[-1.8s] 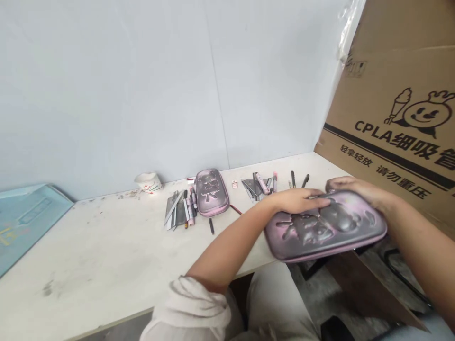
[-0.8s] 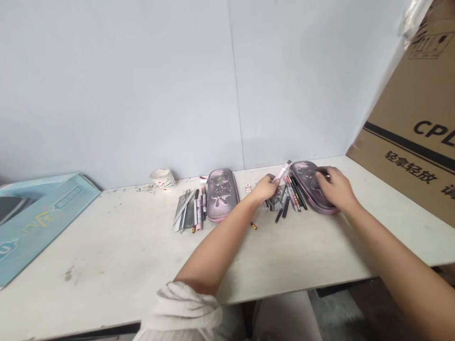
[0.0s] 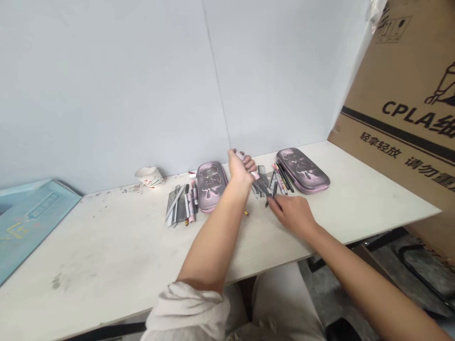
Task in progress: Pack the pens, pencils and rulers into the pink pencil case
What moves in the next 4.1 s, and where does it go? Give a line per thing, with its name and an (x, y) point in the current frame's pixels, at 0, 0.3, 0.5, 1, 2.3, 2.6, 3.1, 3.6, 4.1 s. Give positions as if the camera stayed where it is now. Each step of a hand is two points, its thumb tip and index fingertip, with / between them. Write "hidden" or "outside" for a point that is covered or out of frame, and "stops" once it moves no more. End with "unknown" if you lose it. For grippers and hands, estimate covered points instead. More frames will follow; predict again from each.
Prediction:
thick pink marker: (247, 166) (257, 171) (263, 178) hidden (267, 182) stops
slim pale pink pen: (279, 180) hidden hidden hidden (252, 183) (252, 181) (252, 181) (254, 179) (250, 184)
left hand: (234, 148)/(241, 155) (253, 153)/(256, 154) (261, 163)/(263, 161) (272, 171)/(277, 165) (239, 187)/(241, 188) (239, 186)/(240, 188) (238, 186)/(241, 187) (238, 187)/(239, 188) (237, 190)/(239, 194)
right hand: (269, 201)/(275, 209) (272, 188)/(279, 193) (273, 178)/(277, 181) (277, 176)/(278, 179) (265, 178)/(264, 178) (267, 177)/(266, 179) (266, 178)/(264, 175) (265, 178)/(265, 176) (262, 182)/(263, 186)

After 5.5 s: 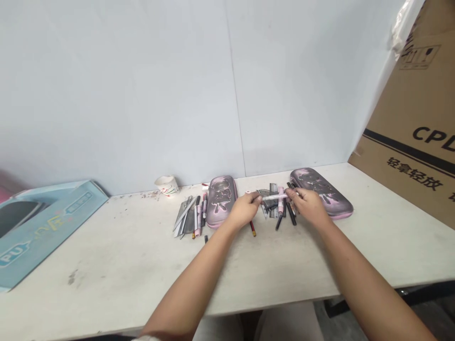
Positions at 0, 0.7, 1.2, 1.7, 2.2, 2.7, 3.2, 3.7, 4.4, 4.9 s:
embossed pencil case with pink lining: (222, 200) (222, 200) (222, 200) (222, 200) (222, 200) (222, 200) (217, 207) (185, 181) (143, 201) (182, 192)
left hand: (261, 199)/(263, 206) (255, 196)/(258, 195) (261, 200)/(267, 190) (276, 210)/(267, 192) (291, 199)/(270, 185) (281, 199)/(271, 183) (222, 213)/(211, 204) (185, 183)/(184, 174) (161, 201)/(170, 187) (196, 193)/(205, 183)
right hand: (287, 191)/(290, 202) (285, 193)/(286, 199) (285, 195)/(284, 195) (289, 193)/(290, 199) (315, 200)/(320, 189) (282, 194)/(283, 186) (227, 208)/(235, 201) (210, 198)/(213, 177) (183, 199)/(194, 190) (229, 195)/(230, 191)

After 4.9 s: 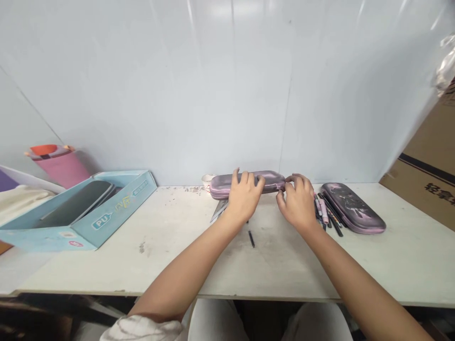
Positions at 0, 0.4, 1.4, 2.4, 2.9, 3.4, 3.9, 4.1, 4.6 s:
embossed pencil case with pink lining: (247, 184) (250, 185) (258, 174) (280, 208) (297, 210) (292, 210) (298, 212) stops
left hand: (256, 187)/(261, 180) (255, 192)/(259, 182) (249, 177)/(254, 180) (261, 197)/(255, 187) (284, 216)/(274, 202) (238, 207)/(234, 203) (236, 211)/(232, 211) (236, 206)/(235, 212) (241, 205)/(243, 214)
right hand: (281, 192)/(281, 189) (291, 191)/(288, 191) (278, 204)/(278, 201) (301, 219)/(302, 217) (325, 219)/(324, 217) (292, 211)/(292, 208) (235, 226)/(240, 218) (240, 214)/(244, 211) (237, 216)/(241, 215)

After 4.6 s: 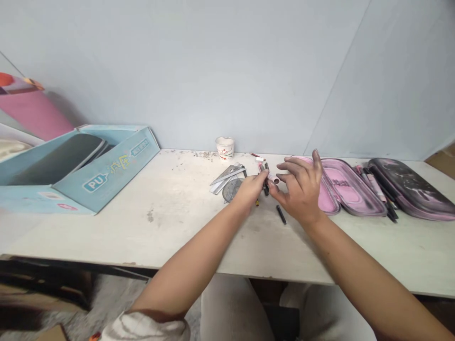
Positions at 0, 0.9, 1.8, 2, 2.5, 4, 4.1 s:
thick pink marker: (264, 180) (269, 174) (246, 181) (248, 181) hidden (245, 165) (250, 168)
left hand: (270, 171)/(271, 183) (275, 171)/(276, 179) (245, 163)/(250, 168) (249, 163)/(253, 168) (252, 171)/(253, 165) (249, 162)/(249, 158) (256, 166)/(258, 165)
right hand: (271, 184)/(276, 183) (276, 174)/(272, 170) (265, 191)/(271, 188) (266, 191)/(270, 188) (284, 175)/(284, 171) (256, 189)/(256, 185) (264, 183)/(261, 179)

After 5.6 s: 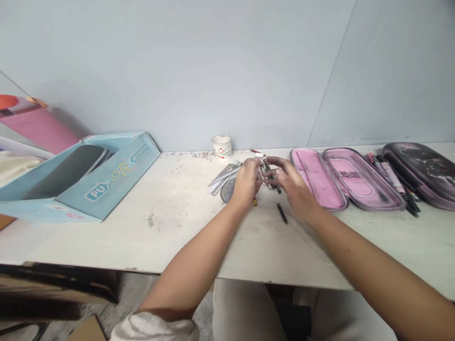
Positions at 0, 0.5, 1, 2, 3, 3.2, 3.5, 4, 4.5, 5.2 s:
thick pink marker: (259, 174) (237, 175) (240, 176) (344, 154) (366, 172) (370, 175) stops
black marker pen: (267, 174) (267, 174) (267, 174) (267, 174) (267, 174) (267, 174) (266, 178) (281, 174) (370, 170) (367, 181)
left hand: (257, 160)/(262, 167) (225, 158)/(245, 163) (226, 157)/(246, 164) (362, 148)/(358, 150) (274, 178)/(279, 169) (265, 183)/(270, 173) (264, 181)/(264, 176) (290, 174)/(289, 179) (373, 182)/(362, 174) (284, 168)/(284, 166)
right hand: (277, 170)/(267, 163) (265, 181)/(259, 192) (263, 184)/(256, 196) (352, 174)/(353, 173) (358, 182)/(357, 179) (300, 183)/(298, 179) (268, 184)/(273, 180) (293, 185)/(294, 180) (379, 180)/(377, 181) (372, 188)/(372, 188)

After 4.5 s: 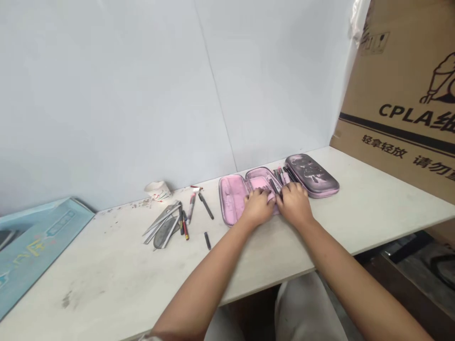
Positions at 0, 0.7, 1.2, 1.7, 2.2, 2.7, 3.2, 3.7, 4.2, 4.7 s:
black marker pen: (274, 188) (278, 196) stops
slim pink and grey pen: (191, 207) (191, 207) (191, 207) (191, 208) (174, 212) (182, 223) (188, 210) (190, 210) (192, 224) (192, 226)
slim black and white pen: (181, 219) hidden hidden hidden hidden hidden hidden hidden (173, 224) (179, 217)
left hand: (274, 198)/(271, 191) (208, 205)/(212, 202) (178, 213)/(185, 207) (183, 218)/(184, 217) (185, 212)/(190, 216) (184, 215)/(188, 215) (177, 212)/(177, 212) (181, 212)/(181, 212) (175, 210)/(174, 214) (186, 215)/(185, 211)
right hand: (278, 195)/(281, 194) (277, 202)/(282, 201) (221, 201)/(227, 200) (190, 209)/(200, 204) (183, 207)/(188, 205) (209, 200)/(208, 201) (197, 210)/(198, 205) (200, 208)/(202, 205) (201, 223)/(200, 218) (202, 227)/(200, 223)

